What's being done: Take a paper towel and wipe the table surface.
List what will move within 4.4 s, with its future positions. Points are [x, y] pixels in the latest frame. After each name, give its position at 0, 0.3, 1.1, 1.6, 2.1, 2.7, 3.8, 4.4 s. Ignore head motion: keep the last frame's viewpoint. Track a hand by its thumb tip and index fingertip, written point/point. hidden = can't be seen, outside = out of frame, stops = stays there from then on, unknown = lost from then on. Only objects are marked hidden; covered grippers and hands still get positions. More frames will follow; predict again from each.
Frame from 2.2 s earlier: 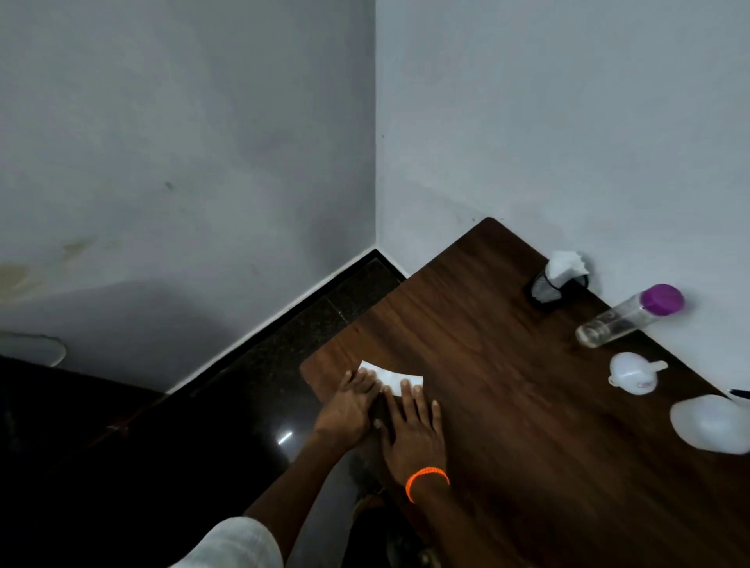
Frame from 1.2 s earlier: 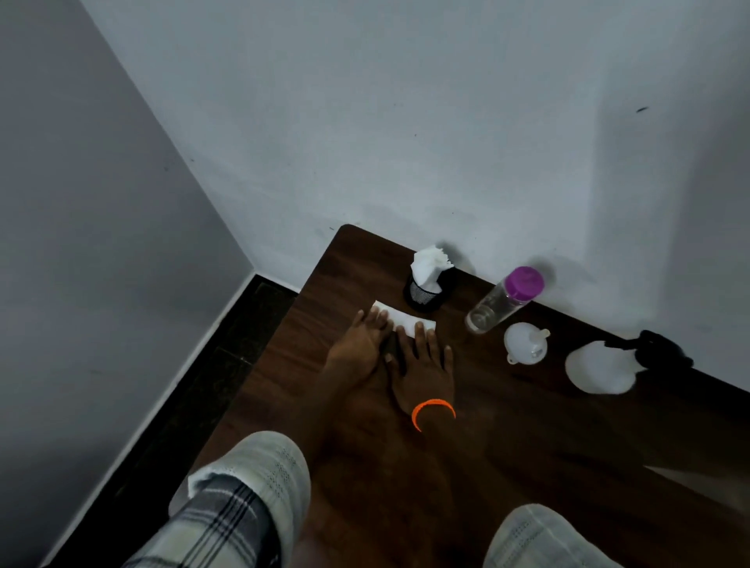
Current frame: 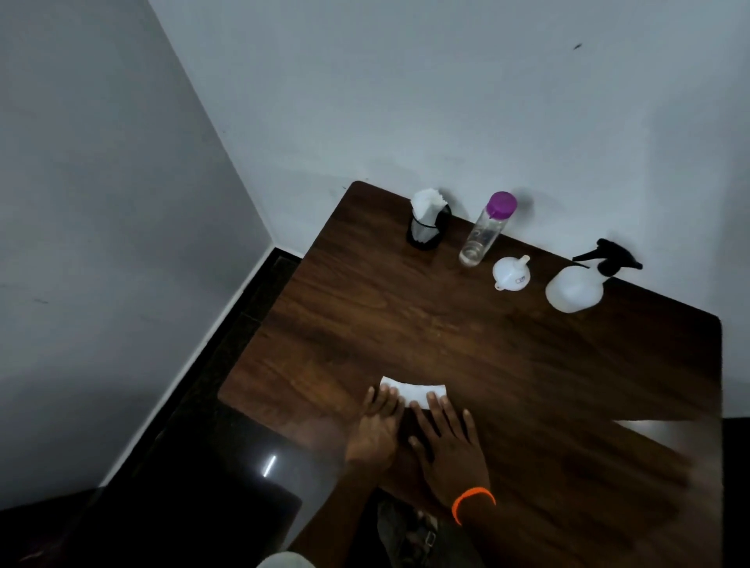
white paper towel: [414, 394] [438, 351] [485, 304] [472, 376] [497, 466] [533, 352] [626, 367] [552, 445]
left hand: [397, 444]/[390, 429] [418, 390]/[414, 378] [465, 323]/[473, 301] [446, 402]/[446, 387] [474, 515]/[466, 494] [515, 372]/[521, 345] [601, 381]/[613, 362] [511, 454]/[515, 440]
right hand: [416, 441]/[418, 406] [434, 391]/[440, 362] [471, 331]/[485, 311] [457, 415]/[471, 387] [488, 519]/[498, 482] [524, 384]/[534, 361] [623, 397]/[627, 379] [516, 475]/[537, 458]

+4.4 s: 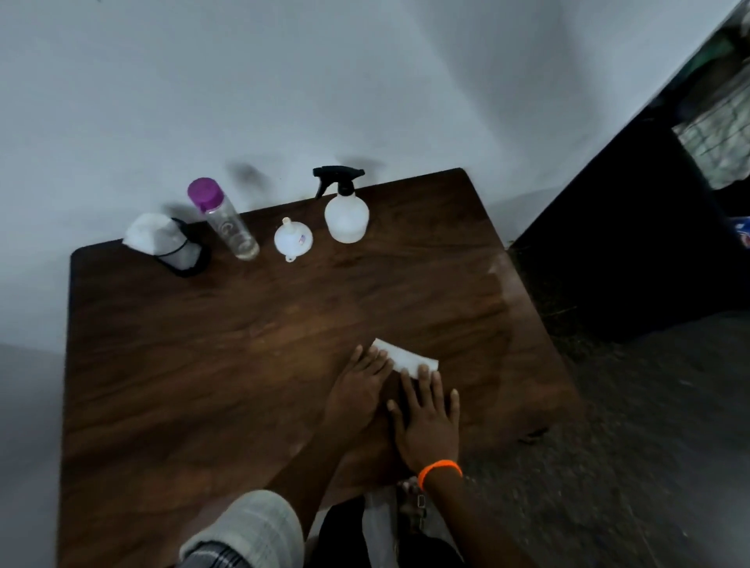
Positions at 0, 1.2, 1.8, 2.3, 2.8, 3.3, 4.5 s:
white paper towel: [405, 358] [406, 433] [212, 511] [164, 534] [262, 515] [393, 470] [400, 368]
left hand: [378, 393]/[381, 375] [376, 480]/[382, 451] outside/[197, 537] outside/[161, 563] outside/[255, 549] [374, 534]/[374, 507] [408, 379]/[403, 380]
right hand: [393, 406]/[404, 376] [396, 494]/[410, 455] outside/[226, 525] outside/[187, 540] [304, 557]/[288, 510] [422, 520]/[413, 475] [414, 386]/[409, 361]

